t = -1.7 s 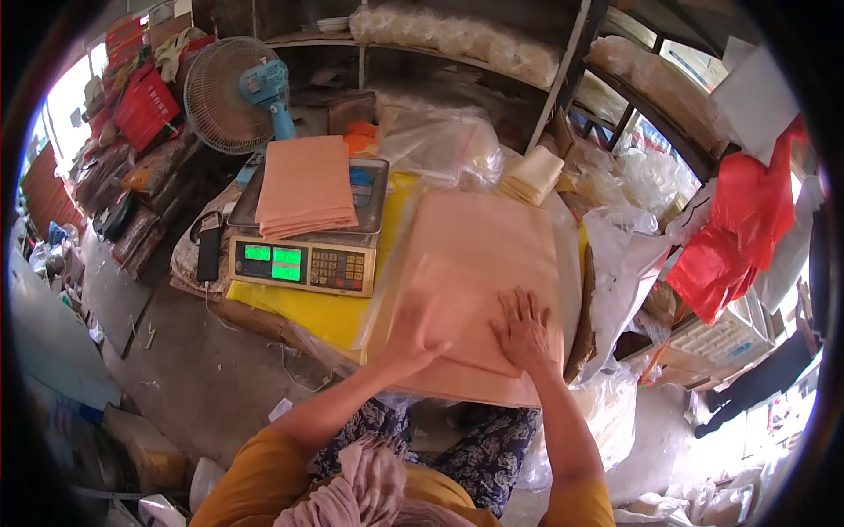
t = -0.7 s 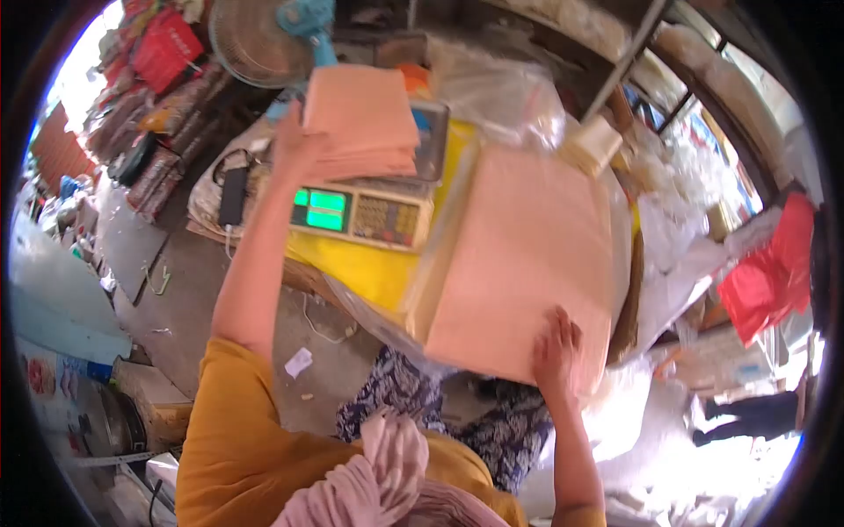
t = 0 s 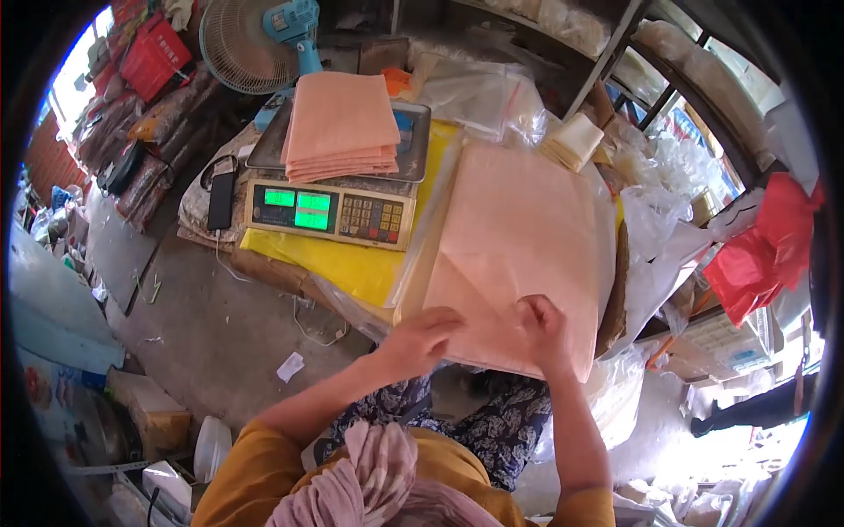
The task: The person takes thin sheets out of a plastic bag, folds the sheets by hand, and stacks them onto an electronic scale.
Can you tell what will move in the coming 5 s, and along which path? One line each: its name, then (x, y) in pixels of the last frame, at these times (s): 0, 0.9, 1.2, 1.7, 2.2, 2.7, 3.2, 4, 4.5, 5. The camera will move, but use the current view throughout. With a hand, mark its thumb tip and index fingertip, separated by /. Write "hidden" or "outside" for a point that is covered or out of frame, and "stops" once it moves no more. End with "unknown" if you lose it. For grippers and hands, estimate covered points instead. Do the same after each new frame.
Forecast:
thin peach sheet: (517, 257) (721, 168) (560, 273) (523, 274) (526, 295) (524, 282) (517, 283) (523, 281) (514, 263) (492, 164)
left hand: (441, 338)/(458, 322) (479, 352)/(486, 319) (474, 329)/(471, 289) (422, 334)/(428, 319) (422, 328)/(425, 323) (462, 340)/(475, 306) (417, 320)/(431, 292) (465, 287)/(454, 243) (463, 308)/(476, 278) (473, 277)/(468, 225)
right hand: (509, 325)/(506, 313) (782, 275)/(780, 249) (578, 379)/(569, 363) (604, 370)/(597, 349) (584, 393)/(578, 381) (582, 339)/(589, 323) (526, 344)/(533, 312) (552, 322)/(562, 311) (553, 306)/(570, 280) (553, 209)/(567, 183)

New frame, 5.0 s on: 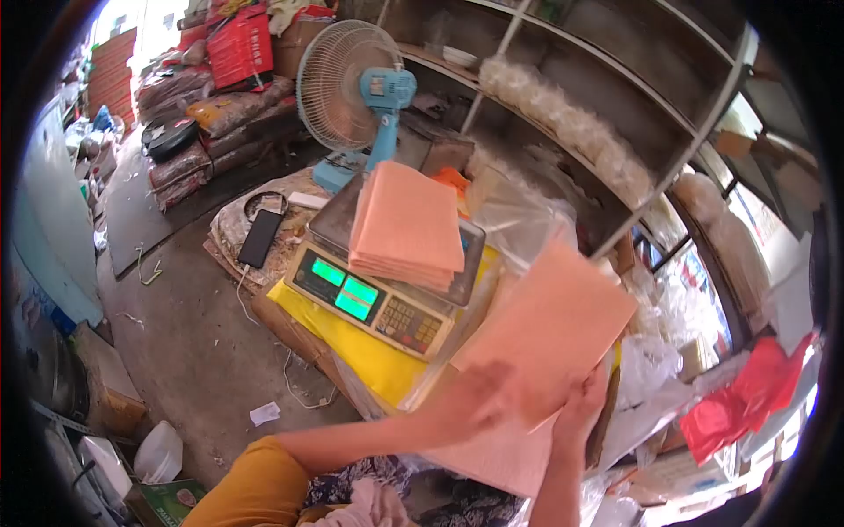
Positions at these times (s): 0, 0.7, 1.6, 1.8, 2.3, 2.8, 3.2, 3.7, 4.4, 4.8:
thin peach sheet: (547, 329) (407, 221) (401, 211) stops
thin peach sheet: (498, 458) (498, 458) (498, 458) (498, 458) (538, 413) (549, 397) (613, 419) (547, 415) (540, 401) (537, 403)
left hand: (497, 410)/(507, 369) (409, 222)/(395, 197) (431, 377)/(453, 354) (422, 423)/(439, 403) (419, 438)/(430, 422) (464, 458)/(476, 437) (463, 454)/(474, 424) (435, 418)/(435, 413) (484, 437)/(490, 396) (459, 415)/(466, 388)
right hand: (576, 368)/(592, 348) (439, 235)/(449, 211) (471, 463)/(479, 451) (462, 468)/(470, 455) (475, 458)/(477, 457) (485, 456)/(497, 434) (588, 475)/(589, 451) (571, 513)/(571, 494) (572, 442)/(585, 434) (523, 450)/(538, 423)

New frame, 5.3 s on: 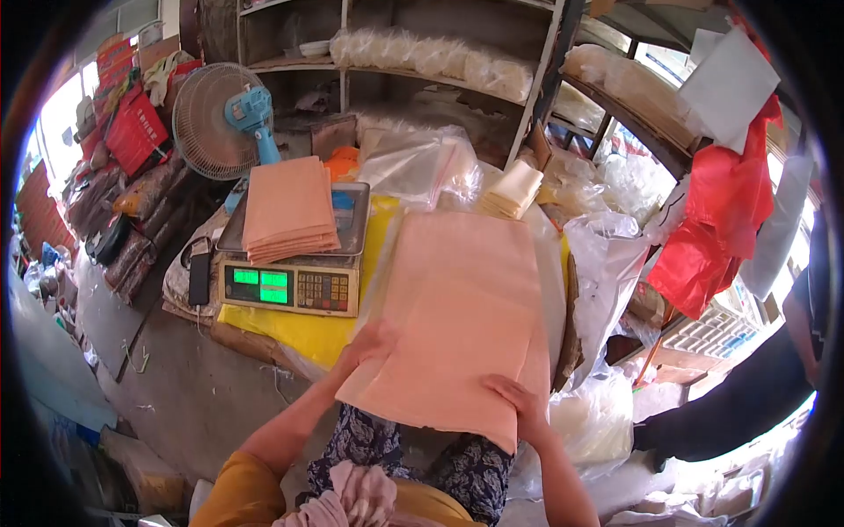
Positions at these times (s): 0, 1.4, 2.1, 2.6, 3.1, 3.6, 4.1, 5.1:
thin peach sheet: (446, 358) (340, 186) (290, 198) stops
thin peach sheet: (468, 244) (468, 244) (468, 244) (444, 310) (508, 260) (448, 325) (458, 309) (448, 363)
left hand: (374, 330)/(376, 313) (300, 254)/(284, 212) (324, 322)/(310, 289) (399, 394)/(410, 379) (426, 391)/(428, 363) (385, 379)/(394, 369) (420, 350)/(409, 314) (383, 339)/(370, 307)
right hand: (491, 411)/(486, 387) (476, 369)/(480, 347) (434, 396)/(434, 377) (447, 376)/(446, 358) (552, 335)/(540, 303) (580, 417)/(553, 402) (526, 333)/(532, 325) (497, 406)/(492, 385)

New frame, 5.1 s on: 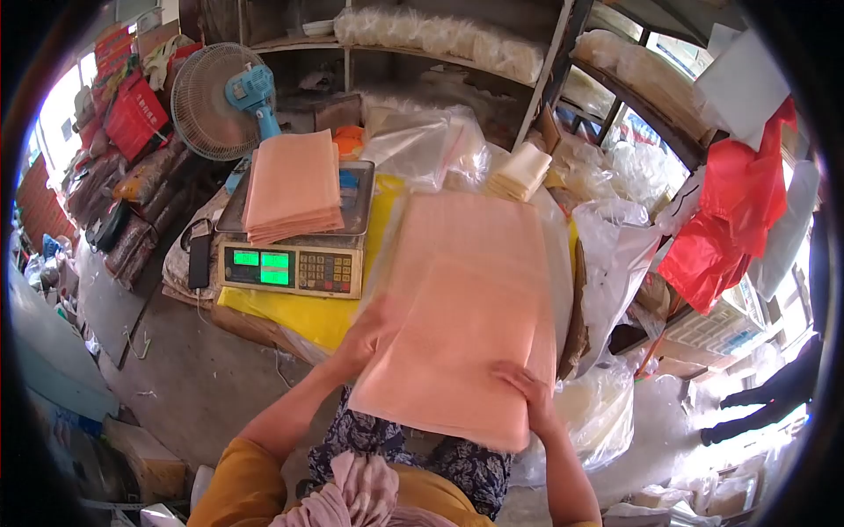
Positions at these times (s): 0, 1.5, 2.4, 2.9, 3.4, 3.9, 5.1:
thin peach sheet: (455, 349) (334, 129) (285, 174) (285, 174) (285, 174) (285, 174) hidden
stack of folded peach sheets: (293, 188) (293, 188) (293, 188) (293, 188) (293, 188) (293, 188) (523, 303)
left hand: (388, 323)/(374, 289) (222, 158)/(210, 148) (239, 225)/(215, 202) (359, 361)/(360, 332) (365, 342)/(371, 332) (230, 196)/(214, 186) (425, 190)/(428, 172)
right hand: (503, 394)/(498, 373) (388, 134)/(393, 113) (407, 298)/(409, 291) (406, 385)/(407, 374) (450, 322)/(450, 317) (350, 179)/(356, 181) (555, 315)/(553, 304)

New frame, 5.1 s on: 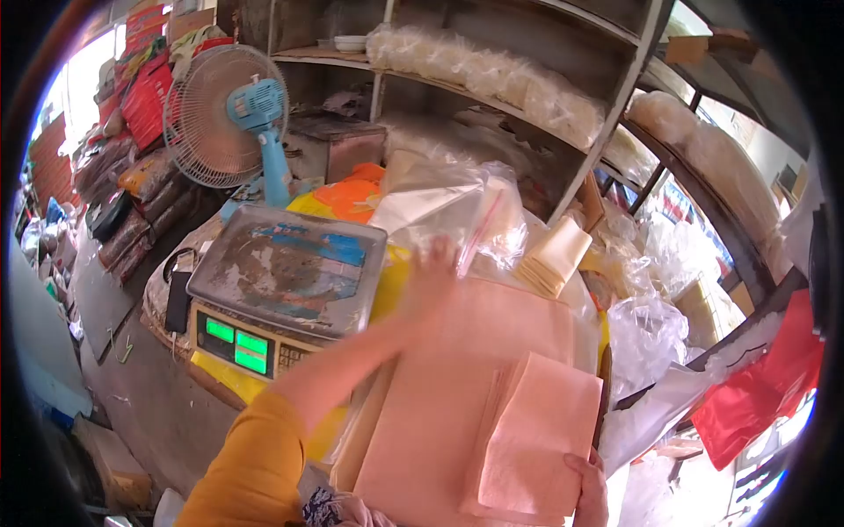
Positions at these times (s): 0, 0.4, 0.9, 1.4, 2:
clear plastic bag: (429, 211) (455, 215) (621, 294) (515, 454) (543, 474)
left hand: (446, 284)/(454, 260) (430, 195)/(424, 192) (572, 216)/(566, 211) (642, 195)/(702, 162) (483, 493)/(516, 455)
right hand: (571, 461)/(571, 439) (571, 459)/(571, 441) (592, 437)/(696, 361) (554, 472)/(543, 464) (552, 457)/(540, 473)

